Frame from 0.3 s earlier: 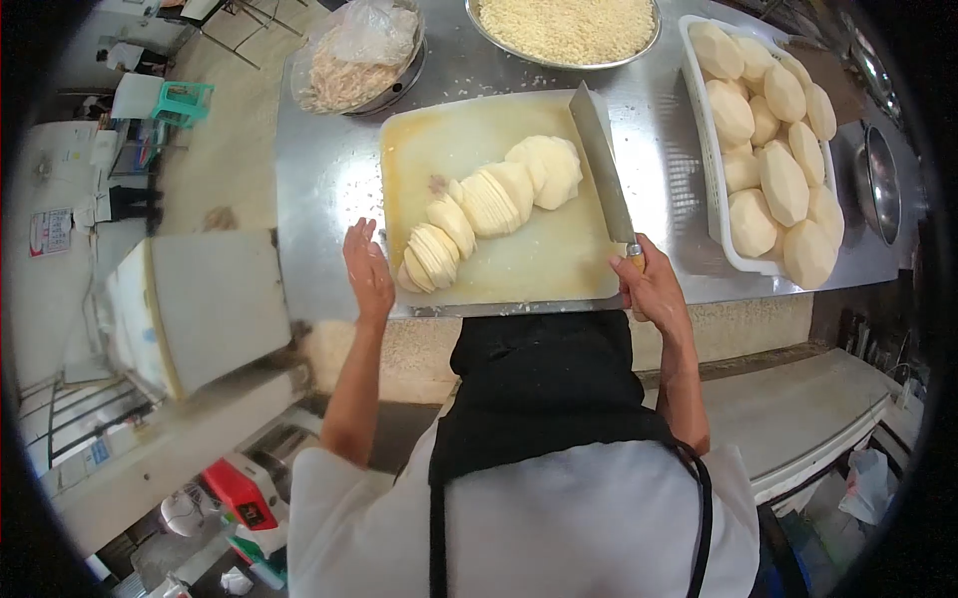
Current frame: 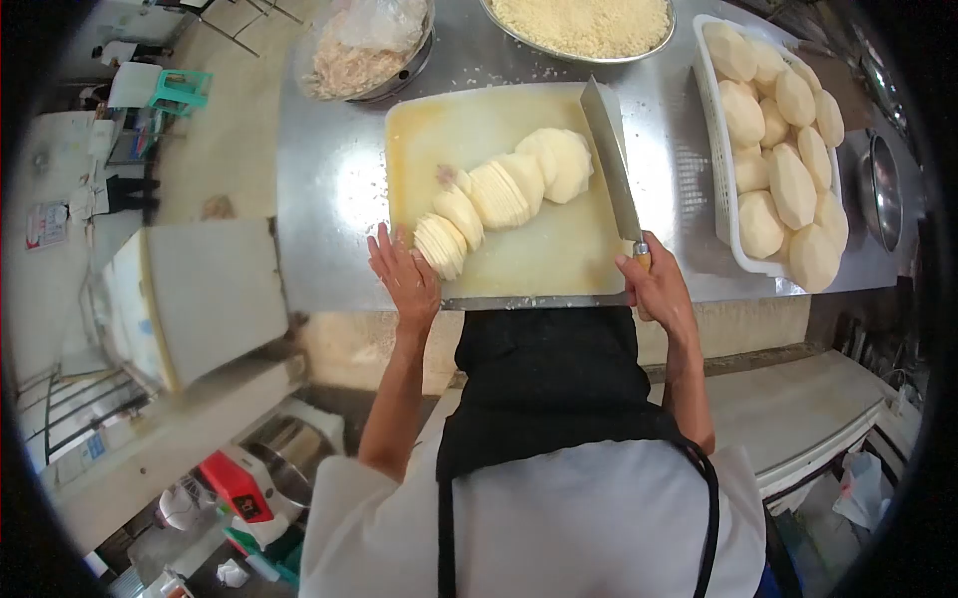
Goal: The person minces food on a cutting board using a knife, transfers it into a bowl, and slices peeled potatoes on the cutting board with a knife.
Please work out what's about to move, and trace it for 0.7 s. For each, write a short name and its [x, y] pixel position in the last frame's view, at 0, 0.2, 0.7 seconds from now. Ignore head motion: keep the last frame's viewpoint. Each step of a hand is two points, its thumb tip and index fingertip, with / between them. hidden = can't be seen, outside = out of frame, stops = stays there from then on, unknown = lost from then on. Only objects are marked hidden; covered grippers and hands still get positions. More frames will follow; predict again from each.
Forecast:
left hand: [414, 252]/[394, 230] [408, 271]/[387, 254] [466, 251]/[429, 211]

